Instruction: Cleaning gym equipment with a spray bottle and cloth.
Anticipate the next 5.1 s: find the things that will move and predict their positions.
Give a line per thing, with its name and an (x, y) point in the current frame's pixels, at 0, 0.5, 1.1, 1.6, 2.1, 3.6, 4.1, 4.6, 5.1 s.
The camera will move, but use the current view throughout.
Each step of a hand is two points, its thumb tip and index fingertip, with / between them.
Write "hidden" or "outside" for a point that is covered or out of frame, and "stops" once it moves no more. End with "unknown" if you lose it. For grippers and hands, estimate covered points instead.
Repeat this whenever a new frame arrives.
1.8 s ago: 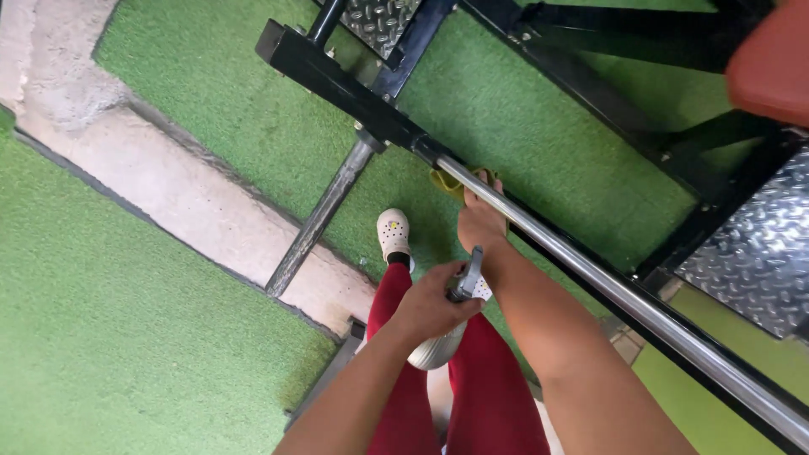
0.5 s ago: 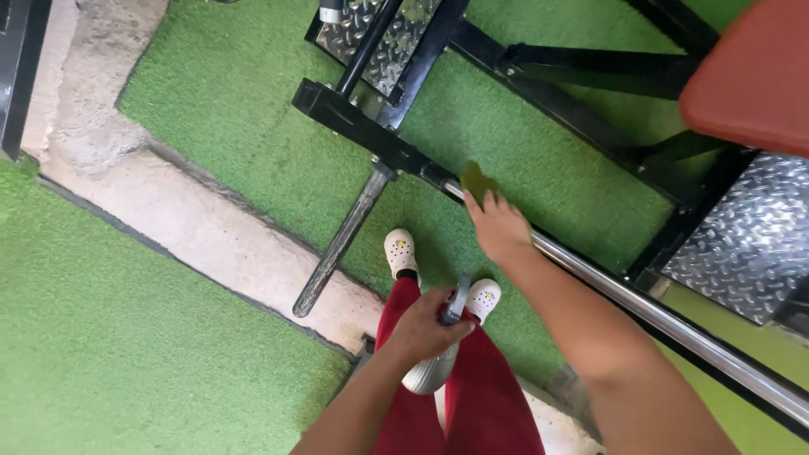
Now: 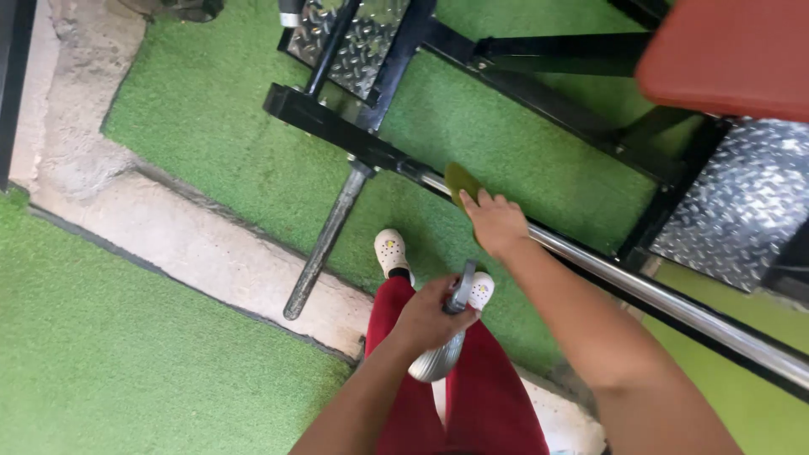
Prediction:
silver-gray spray bottle: (442, 339) (582, 399) (675, 398) (803, 273) outside outside outside outside outside
olive green cloth: (464, 188) (789, 373) outside outside outside outside outside outside outside
left hand: (476, 316)/(459, 280) (643, 395)/(618, 332) (777, 393)/(741, 302) outside outside outside outside outside outside
right hand: (482, 219)/(463, 191) outside/(804, 348) outside outside outside outside outside outside outside

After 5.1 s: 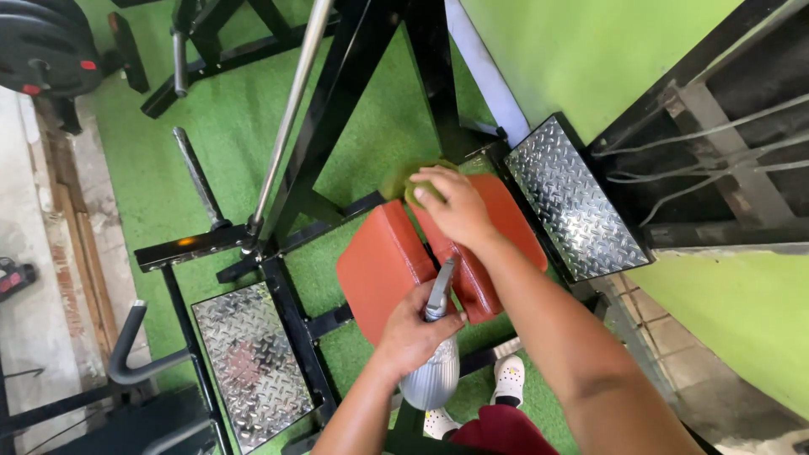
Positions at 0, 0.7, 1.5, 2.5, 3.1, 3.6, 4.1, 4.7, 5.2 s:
silver-gray spray bottle: (431, 360) (437, 358) (390, 410) (411, 403) (395, 392) (386, 416) (390, 435) (414, 412) (386, 396)
olive green cloth: (423, 182) (521, 298) (414, 276) (413, 263) (388, 246) (366, 260) (402, 218) (403, 247) (378, 243)
left hand: (464, 320)/(448, 291) (462, 316)/(446, 287) (397, 369)/(378, 338) (420, 360)/(403, 336) (401, 352)/(384, 327) (389, 378)/(374, 349) (392, 396)/(370, 360) (423, 371)/(403, 341) (384, 352)/(375, 340)
right hand: (419, 193)/(416, 178) (540, 255)/(534, 249) (418, 325)/(420, 285) (419, 327)/(400, 289) (363, 253)/(360, 207) (385, 322)/(374, 291) (408, 232)/(391, 214) (400, 306)/(378, 263) (358, 264)/(346, 242)

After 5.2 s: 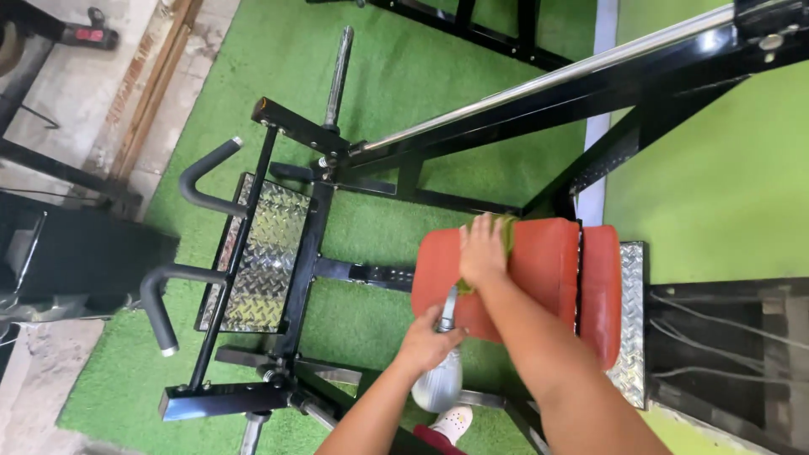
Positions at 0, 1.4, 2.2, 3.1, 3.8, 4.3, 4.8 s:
silver-gray spray bottle: (439, 369) (401, 381) outside outside outside outside outside
olive green cloth: (496, 243) (422, 311) (507, 246) (362, 428) (234, 451) outside (245, 422)
left hand: (465, 332)/(452, 317) (421, 344)/(412, 331) outside/(382, 428) outside outside outside outside
right hand: (467, 247)/(466, 222) (425, 329)/(427, 328) (492, 270)/(484, 247) (382, 453)/(354, 431) outside/(225, 444) outside (269, 431)/(255, 425)

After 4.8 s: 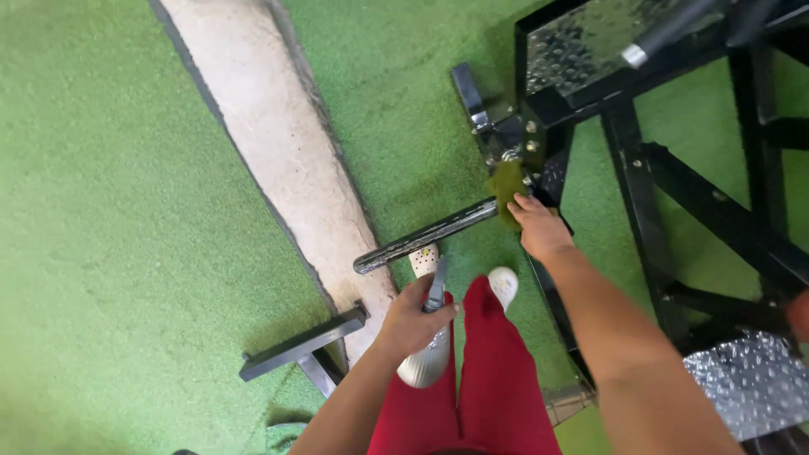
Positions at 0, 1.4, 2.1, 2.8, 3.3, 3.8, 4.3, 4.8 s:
silver-gray spray bottle: (426, 344) (497, 320) (344, 234) (174, 114) (332, 48) outside outside outside
olive green cloth: (509, 190) (567, 102) (549, 92) (512, 214) (630, 150) (615, 93) (594, 99) (690, 17)
left hand: (456, 309)/(436, 278) (534, 281)/(495, 245) (396, 195)/(379, 156) (258, 101)/(295, 39) (426, 58)/(449, 12) (592, 16)/outside (679, 7)/outside outside
right hand: (529, 226)/(515, 202) (534, 130)/(539, 92) (529, 122)/(524, 95) (574, 218)/(562, 222) (638, 144)/(654, 161) (602, 98)/(643, 105) (585, 106)/(611, 115) (646, 34)/(701, 26)

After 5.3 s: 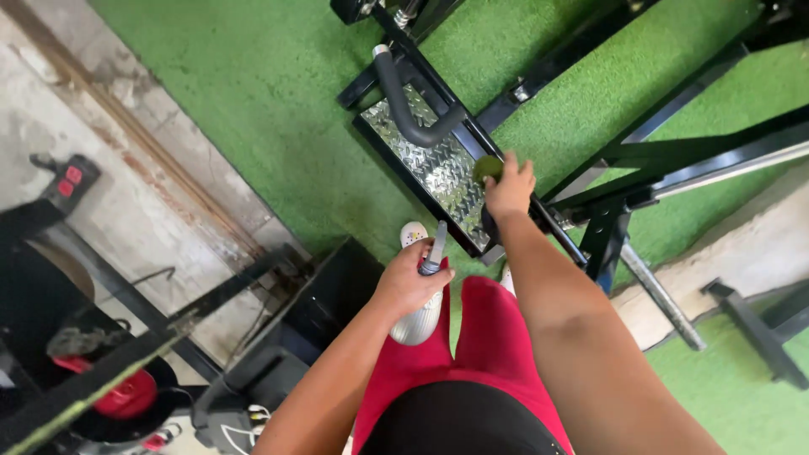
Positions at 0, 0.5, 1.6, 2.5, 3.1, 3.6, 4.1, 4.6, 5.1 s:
silver-gray spray bottle: (418, 303) (445, 299) (473, 304) (355, 144) (343, 126) (321, 103) (313, 115) (333, 133) (337, 161)
olive green cloth: (489, 171) (479, 193) (559, 262) (477, 123) (474, 150) (438, 83) (417, 69) (466, 122) (420, 151)
left hand: (452, 273)/(437, 244) (482, 275)/(473, 251) (513, 279)/(496, 246) (400, 131)/(398, 106) (391, 117)/(393, 94) (364, 90)/(366, 69) (353, 99)/(353, 78) (377, 112)/(375, 94) (379, 136)/(378, 115)
right hand: (489, 179)/(499, 152) (483, 204)/(488, 180) (558, 290)/(550, 276) (463, 140)/(471, 124) (469, 149)/(472, 149) (414, 95)/(417, 68) (419, 88)/(418, 69) (467, 130)/(473, 128) (426, 161)/(420, 155)

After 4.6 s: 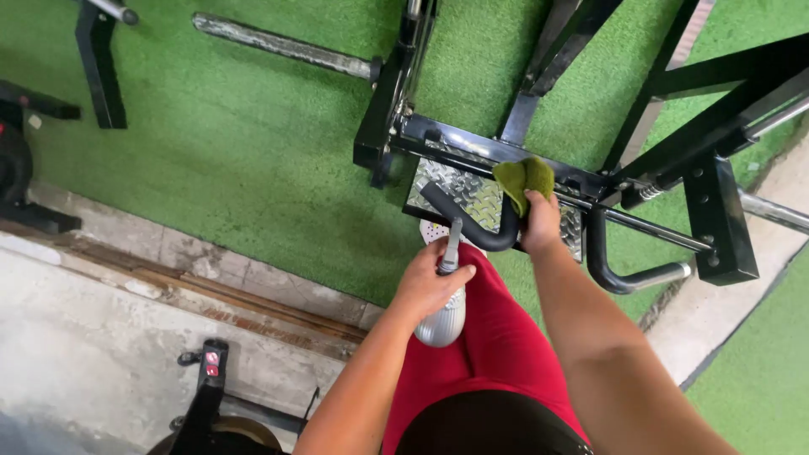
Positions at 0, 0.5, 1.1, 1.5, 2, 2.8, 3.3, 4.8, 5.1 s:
silver-gray spray bottle: (442, 303) (460, 327) (465, 347) (443, 342) (370, 321) (271, 257) (295, 172) (110, 30) (81, 10)
olive green cloth: (523, 181) (504, 245) (496, 197) (439, 205) (452, 231) (376, 122) (390, 86) (252, 16) outside
left hand: (471, 269)/(452, 240) (486, 291)/(467, 261) (486, 309)/(461, 278) (460, 304)/(434, 276) (394, 285)/(379, 251) (299, 232)/(301, 198) (328, 148)/(333, 133) (148, 4)/outside outside
right hand: (530, 191)/(531, 181) (517, 254)/(504, 245) (495, 210)/(493, 197) (443, 232)/(423, 217) (463, 261)/(449, 239) (369, 148)/(390, 119) (386, 92)/(399, 76) (232, 25)/(236, 21) (187, 19)/(188, 9)

